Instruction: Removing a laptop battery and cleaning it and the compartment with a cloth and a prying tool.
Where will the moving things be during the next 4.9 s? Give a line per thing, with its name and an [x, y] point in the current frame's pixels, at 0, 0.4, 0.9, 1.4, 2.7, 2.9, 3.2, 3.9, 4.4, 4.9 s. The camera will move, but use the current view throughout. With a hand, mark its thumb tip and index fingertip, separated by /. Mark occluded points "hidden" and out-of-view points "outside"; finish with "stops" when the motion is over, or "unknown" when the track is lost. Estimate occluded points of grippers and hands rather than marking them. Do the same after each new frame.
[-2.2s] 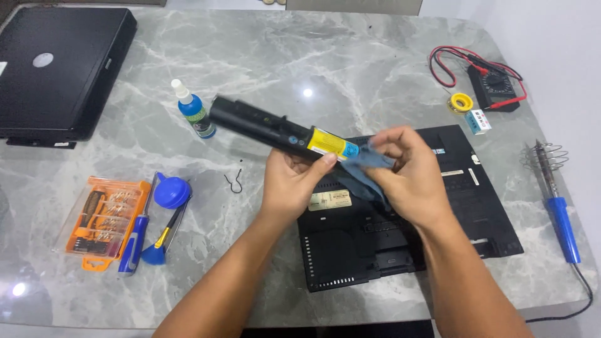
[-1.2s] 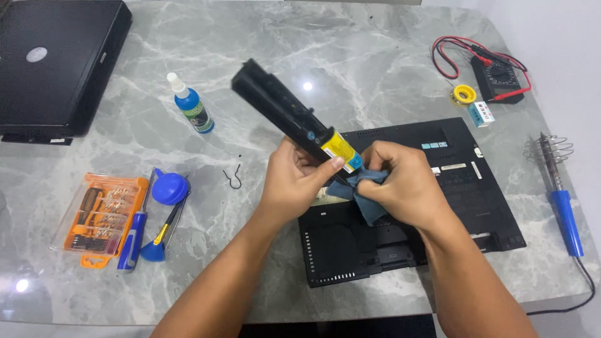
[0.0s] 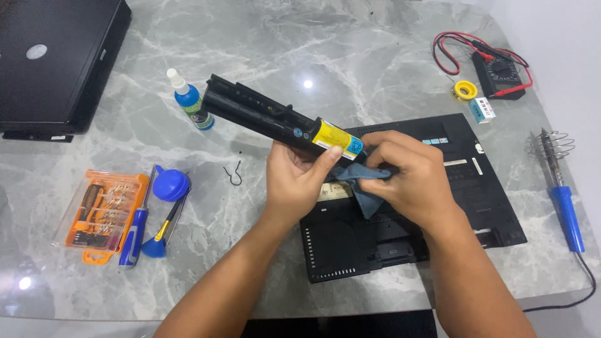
black laptop battery with yellow label: [284, 124] [282, 124] [280, 127] [303, 157] [322, 188] [324, 187] [335, 177] [329, 170] [321, 167] [320, 168]
blue-grey cleaning cloth: [364, 184] [354, 183] [353, 183] [397, 193] [340, 201] [337, 201] [305, 226] [365, 157] [337, 155] [341, 179]
left hand: [338, 150]/[313, 128] [334, 147]/[309, 127] [334, 147]/[312, 132] [348, 188]/[343, 125] [340, 184]/[362, 157] [345, 182]/[365, 153] [361, 183]/[369, 151] [345, 158]/[349, 120] [334, 149]/[331, 113] [336, 150]/[334, 116]
right hand: [347, 168]/[371, 168] [343, 161]/[363, 166] [343, 161]/[371, 170] [377, 178]/[418, 173] [333, 184]/[364, 203] [332, 187]/[364, 200] [312, 210]/[320, 219] [348, 147]/[366, 148] [350, 155]/[338, 144] [342, 159]/[335, 151]

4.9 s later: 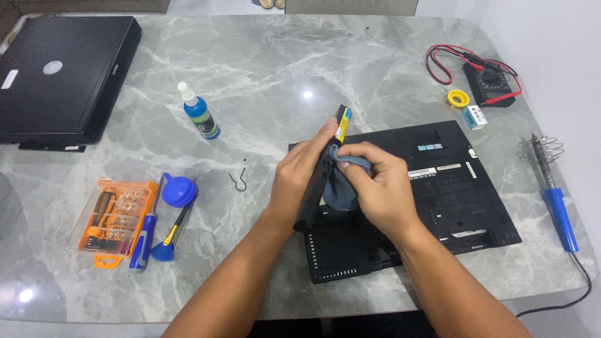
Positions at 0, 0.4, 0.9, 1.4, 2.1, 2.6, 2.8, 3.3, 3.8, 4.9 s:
black laptop battery with yellow label: [322, 171] [318, 167] [316, 165] [321, 168] [301, 163] [308, 144] [306, 146] [307, 137] [310, 132] [293, 84]
blue-grey cleaning cloth: [342, 181] [357, 160] [337, 153] [337, 148] [312, 153] [292, 194] [288, 193] [278, 199] [369, 169] hidden
left hand: [336, 154]/[334, 122] [336, 151]/[331, 121] [326, 149]/[326, 119] [330, 152]/[335, 121] [337, 152]/[340, 124] [317, 153]/[321, 120] [314, 156]/[319, 122] [316, 153]/[302, 115] [325, 153]/[304, 110] [305, 149]/[283, 125]
right hand: [342, 163]/[335, 155] [354, 152]/[348, 145] [348, 161]/[331, 144] [350, 155]/[337, 144] [317, 155]/[304, 153] [280, 175]/[266, 173] [281, 185]/[262, 182] [270, 184]/[264, 168] [363, 112]/[381, 108] [325, 93]/[314, 72]

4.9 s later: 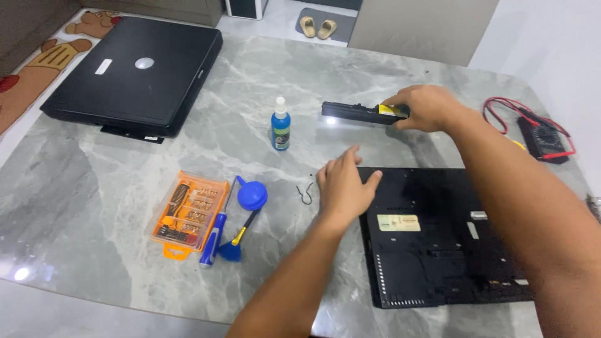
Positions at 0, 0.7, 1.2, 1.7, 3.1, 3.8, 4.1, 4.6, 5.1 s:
black laptop battery with yellow label: [364, 114] [363, 113] [370, 125] stops
blue-grey cleaning cloth: hidden [417, 120] [314, 180] [280, 228] stops
black laptop with stickers on its underside: [455, 237] [455, 237] [455, 237] [451, 231] [455, 231] [474, 233] [470, 244] [451, 249] [464, 248]
left hand: [378, 175]/[357, 149] [368, 163]/[369, 155] [372, 175]/[366, 165] [372, 175]/[378, 163] [413, 295]/[381, 231] [420, 259]/[380, 213] [416, 293]/[374, 246] [395, 316]/[362, 259] [384, 310]/[355, 255]
right hand: [396, 126]/[386, 105] [389, 121]/[390, 93] [323, 159]/[323, 156] [403, 195]/[396, 180] [553, 327]/outside outside [585, 327]/outside [531, 333]/[576, 329] outside/[474, 323]

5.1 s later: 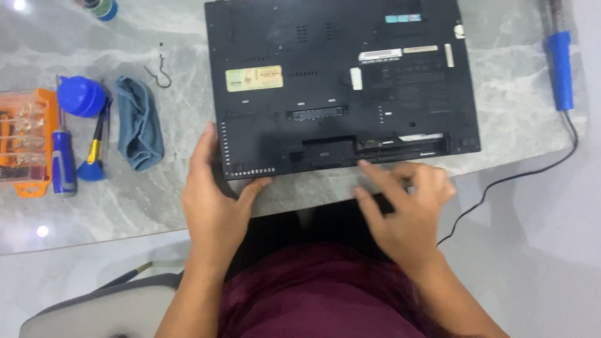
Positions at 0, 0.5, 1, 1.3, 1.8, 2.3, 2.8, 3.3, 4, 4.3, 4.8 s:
black laptop with stickers on its underside: [343, 80] [331, 82] [331, 82] [331, 82] [331, 82] [331, 82] [346, 39] [341, 33] stops
small brush with blue bristles: [96, 147] [96, 147] [96, 147] [96, 147] [92, 152] [201, 20] [479, 99] [466, 94] [436, 103] [378, 118] [385, 118]
left hand: [267, 178]/[210, 130] [267, 179]/[206, 127] [263, 181]/[232, 137] [267, 177]/[249, 144] [255, 179]/[243, 153] [289, 167]/[259, 137] [317, 145]/[309, 120] [320, 143]/[337, 68] [320, 130]/[332, 70] [317, 134]/[329, 72] [305, 151]/[321, 72]
right hand: [360, 186]/[365, 164] [300, 201]/[310, 164] [273, 150]/[296, 169] [129, 149]/[93, 136] [99, 144]/[92, 140] [214, 39]/[214, 24] [490, 108]/[488, 91] [468, 99]/[467, 93] [440, 108]/[440, 103] [391, 121]/[391, 114] [389, 122]/[384, 116]

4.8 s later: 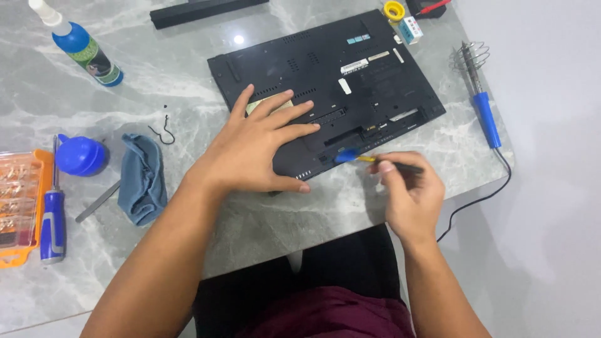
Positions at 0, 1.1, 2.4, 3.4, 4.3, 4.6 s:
small brush with blue bristles: [374, 161] [368, 160] [439, 133] [413, 143] [422, 143] [440, 134]
right hand: [378, 163]/[373, 159] [373, 165]/[366, 165] [445, 139]/[440, 139] [411, 152]/[406, 145] [419, 150]/[414, 144] [439, 143]/[434, 137]

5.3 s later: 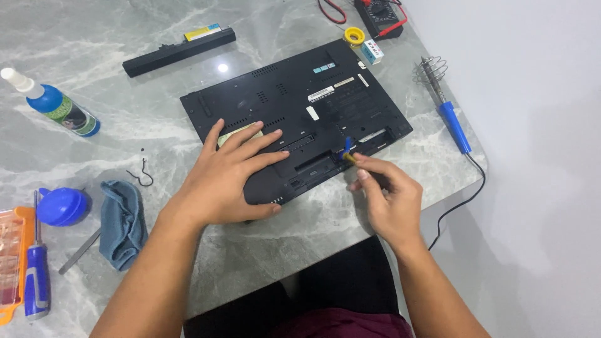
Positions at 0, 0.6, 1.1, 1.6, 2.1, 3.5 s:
small brush with blue bristles: [355, 160] [378, 159] [419, 139] [436, 122] [363, 144] [205, 139]
left hand: [281, 211]/[289, 156] [282, 210]/[290, 155] [280, 210]/[291, 155] [276, 207]/[290, 154] [282, 175]/[278, 141] [213, 153]/[211, 142]
right hand: [365, 169]/[361, 166] [383, 167]/[378, 163] [428, 148]/[426, 143] [433, 128]/[427, 126] [380, 143]/[378, 135] [255, 164]/[253, 159]

